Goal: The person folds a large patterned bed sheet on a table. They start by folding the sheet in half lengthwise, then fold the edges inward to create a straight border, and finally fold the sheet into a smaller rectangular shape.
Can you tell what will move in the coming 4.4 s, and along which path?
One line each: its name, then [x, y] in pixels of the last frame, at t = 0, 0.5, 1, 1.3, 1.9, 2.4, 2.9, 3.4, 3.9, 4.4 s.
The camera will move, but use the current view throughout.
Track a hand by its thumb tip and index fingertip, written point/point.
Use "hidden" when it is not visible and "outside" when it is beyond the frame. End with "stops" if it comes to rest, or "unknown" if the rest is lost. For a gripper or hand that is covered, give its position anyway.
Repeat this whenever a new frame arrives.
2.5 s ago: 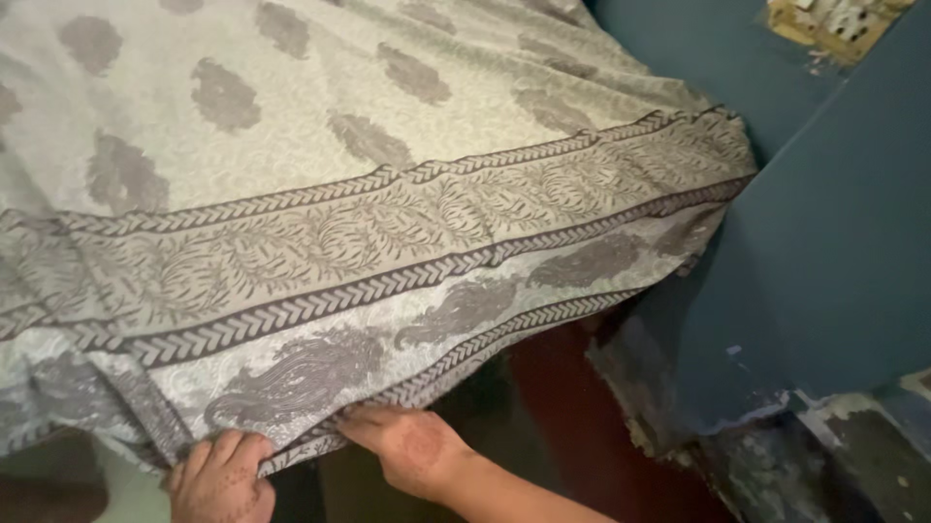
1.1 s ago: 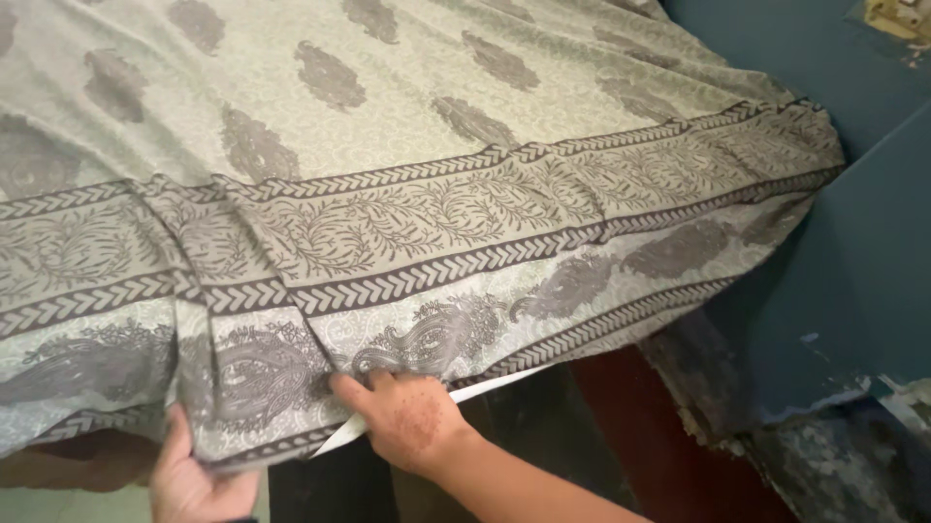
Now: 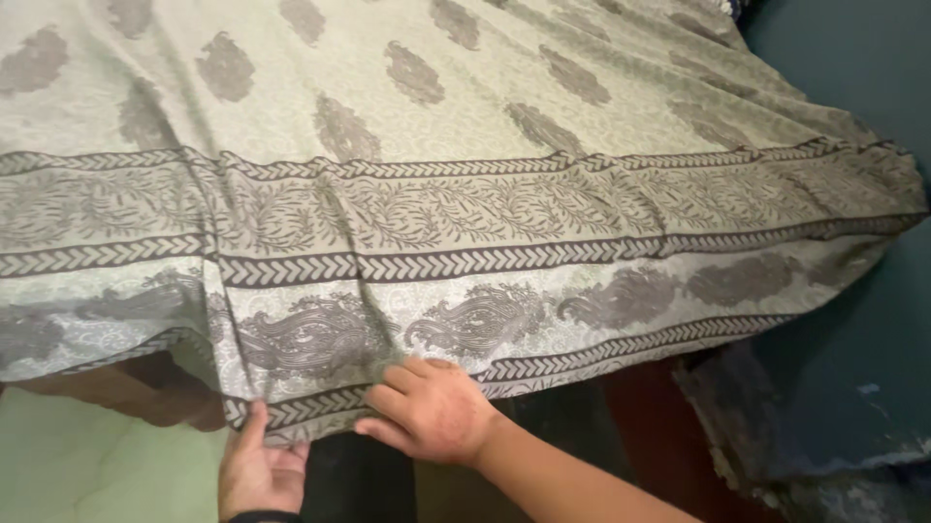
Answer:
grey paisley patterned bed sheet: [407, 182] [281, 182] [308, 174] [306, 175] [288, 180] [291, 178] [290, 176] [260, 173] [272, 187] [280, 192]
left hand: [257, 406]/[257, 398] [81, 411]/[95, 405] [103, 338]/[117, 342] [91, 369]/[93, 380] outside [126, 388]/[138, 392] [108, 409]/[119, 425] outside [4, 321]/outside outside
right hand: [363, 431]/[381, 406] [189, 367]/[135, 316] [186, 357]/[129, 307] [191, 367]/[127, 305] [193, 359]/[142, 304] [190, 365]/[138, 306] [180, 357]/[132, 302] [138, 338]/[135, 295] [145, 344]/[110, 272] [139, 329]/[99, 260]

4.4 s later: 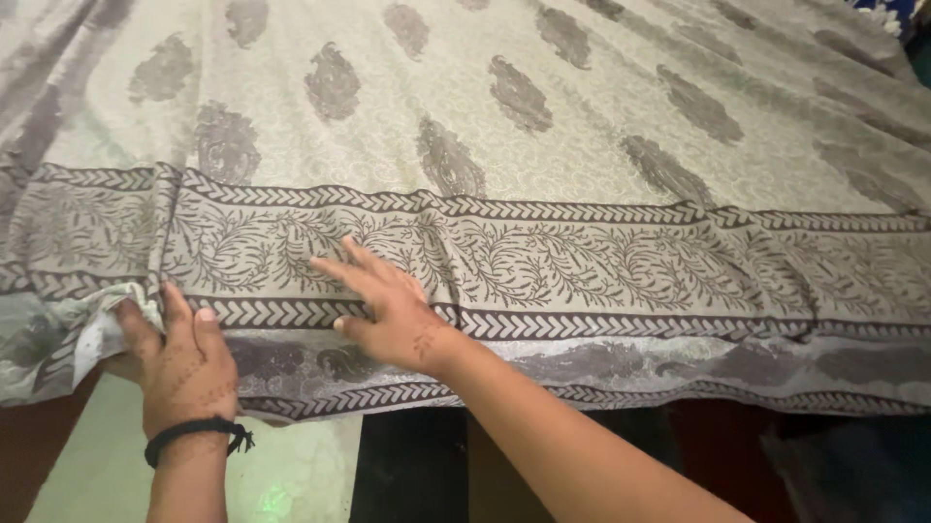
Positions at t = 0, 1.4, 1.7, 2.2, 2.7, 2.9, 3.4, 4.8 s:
grey paisley patterned bed sheet: [458, 203] [311, 211] [330, 195] [341, 194] [322, 184] [311, 183] [300, 173] [329, 179]
left hand: [207, 310]/[167, 281] [132, 358]/[119, 308] [132, 366]/[140, 308] [131, 413]/[154, 380] [171, 317]/[120, 307] [133, 321]/[130, 322] [42, 333]/[31, 335] [113, 323]/outside
right hand: [337, 329]/[310, 259] [312, 254]/[353, 228] [246, 294]/[259, 247] [219, 352]/[203, 273] [226, 335]/[196, 249] [228, 337]/[197, 249] [224, 337]/[195, 245] [215, 263]/[224, 227]

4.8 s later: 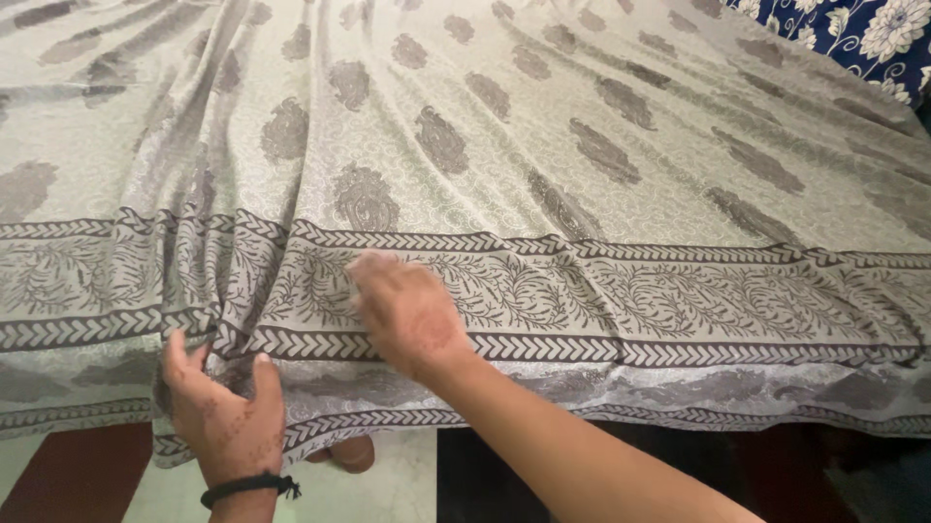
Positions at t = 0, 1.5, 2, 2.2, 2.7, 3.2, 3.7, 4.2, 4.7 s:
grey paisley patterned bed sheet: [458, 218] [375, 210] [383, 196] [397, 199] [409, 187] [379, 197] [389, 200] [393, 201] [386, 205]
left hand: [262, 360]/[171, 331] [164, 382]/[150, 388] [212, 319]/[199, 292] [279, 292]/[259, 252] [271, 275]/[254, 257] [247, 325]/[202, 288] [189, 331]/[184, 353] [190, 316]/[199, 339] [111, 350]/[129, 361]
right hand: [358, 299]/[356, 266] [254, 370]/[264, 330] [265, 315]/[269, 299] [284, 305]/[287, 271] [296, 297]/[297, 276] [263, 327]/[282, 291] [264, 370]/[237, 300] [266, 366]/[245, 284] [255, 374]/[237, 291]

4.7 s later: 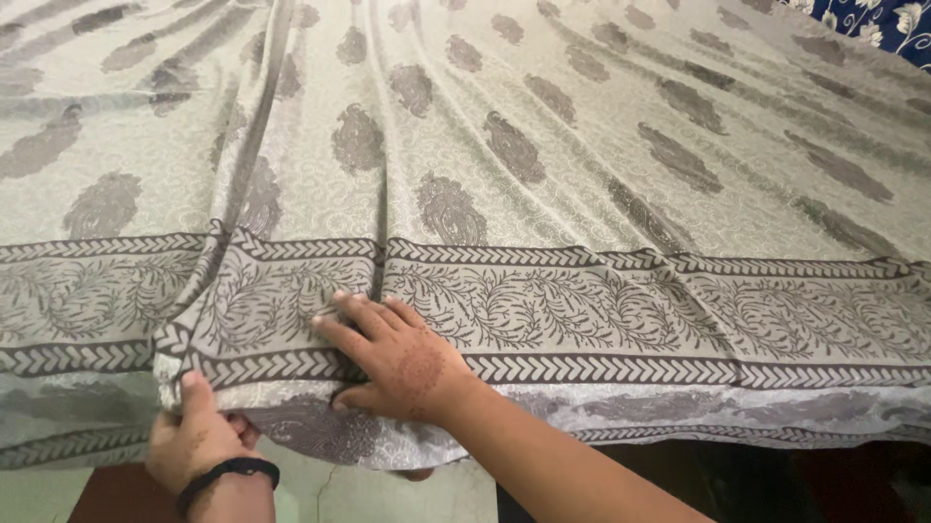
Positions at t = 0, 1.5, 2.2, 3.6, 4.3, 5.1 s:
grey paisley patterned bed sheet: [458, 225] [447, 228] [432, 252] [458, 219] [462, 222] [462, 230]
left hand: [189, 374]/[204, 384] [284, 433]/[296, 420] [249, 405]/[277, 374] [318, 397]/[328, 395] [311, 428]/[320, 426] [317, 433]/[325, 431]
right hand: [335, 404]/[317, 317] [325, 399]/[327, 305] [328, 373]/[323, 306] [349, 333]/[335, 306] [373, 342]/[356, 324] [364, 360]/[359, 313]

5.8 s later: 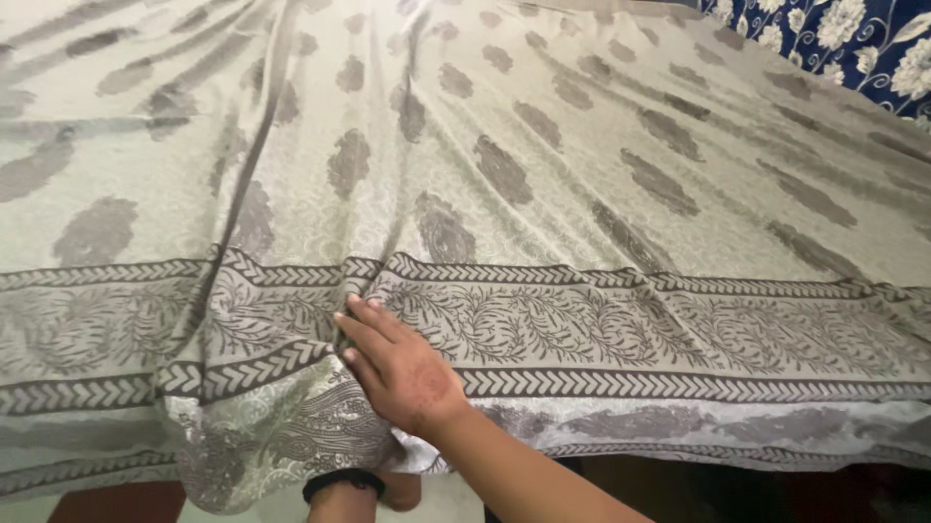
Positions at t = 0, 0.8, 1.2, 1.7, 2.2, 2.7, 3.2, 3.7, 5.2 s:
grey paisley patterned bed sheet: [451, 240] [446, 235] [438, 243] [440, 241] [448, 239] [444, 251] [445, 272] [447, 267] [447, 240]
left hand: [331, 407]/[339, 403] [300, 390]/[308, 382] [283, 386]/[292, 376] [281, 391]/[289, 383] [281, 390]/[288, 380] [274, 385]/[282, 373] [236, 397]/[244, 384] [112, 366]/[153, 370] [276, 345]/[248, 314]
right hand: [351, 354]/[341, 314] [353, 307]/[347, 303] [319, 341]/[311, 334] [338, 354]/[333, 323] [338, 392]/[338, 339] [325, 388]/[324, 341] [335, 374]/[323, 331] [336, 397]/[314, 347] [349, 352]/[351, 307]

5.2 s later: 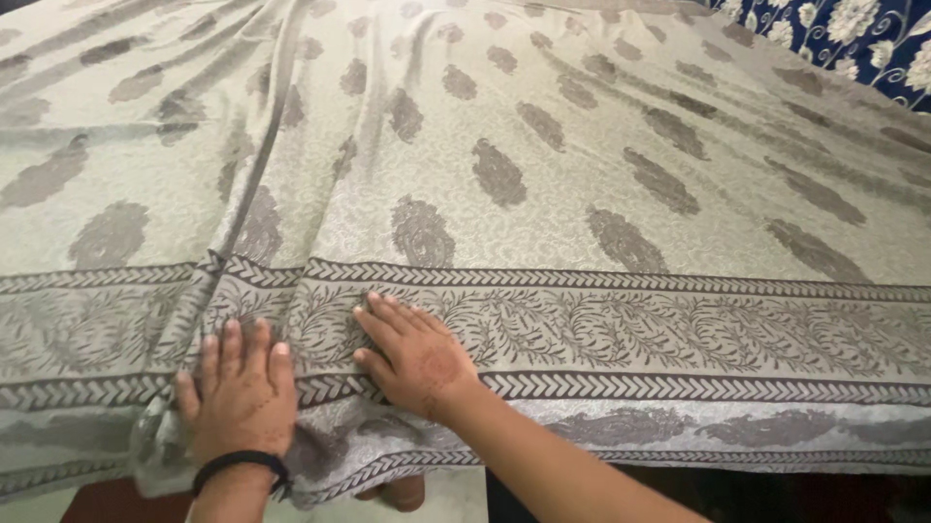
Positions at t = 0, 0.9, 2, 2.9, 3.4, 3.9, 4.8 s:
grey paisley patterned bed sheet: [458, 240] [428, 251] [406, 252] [457, 238] [430, 264] [427, 270] [462, 258]
left hand: [285, 347]/[257, 316] [266, 384]/[229, 343] [189, 340]/[185, 356] [197, 368]/[192, 375] [202, 368]/[208, 376] [220, 420]/[231, 367] [286, 406]/[263, 364]
right hand: [360, 354]/[361, 308] [308, 445]/[265, 364] [298, 335]/[297, 297] [367, 313]/[395, 276] [284, 383]/[302, 323] [283, 470]/[240, 447] [334, 379]/[319, 337]

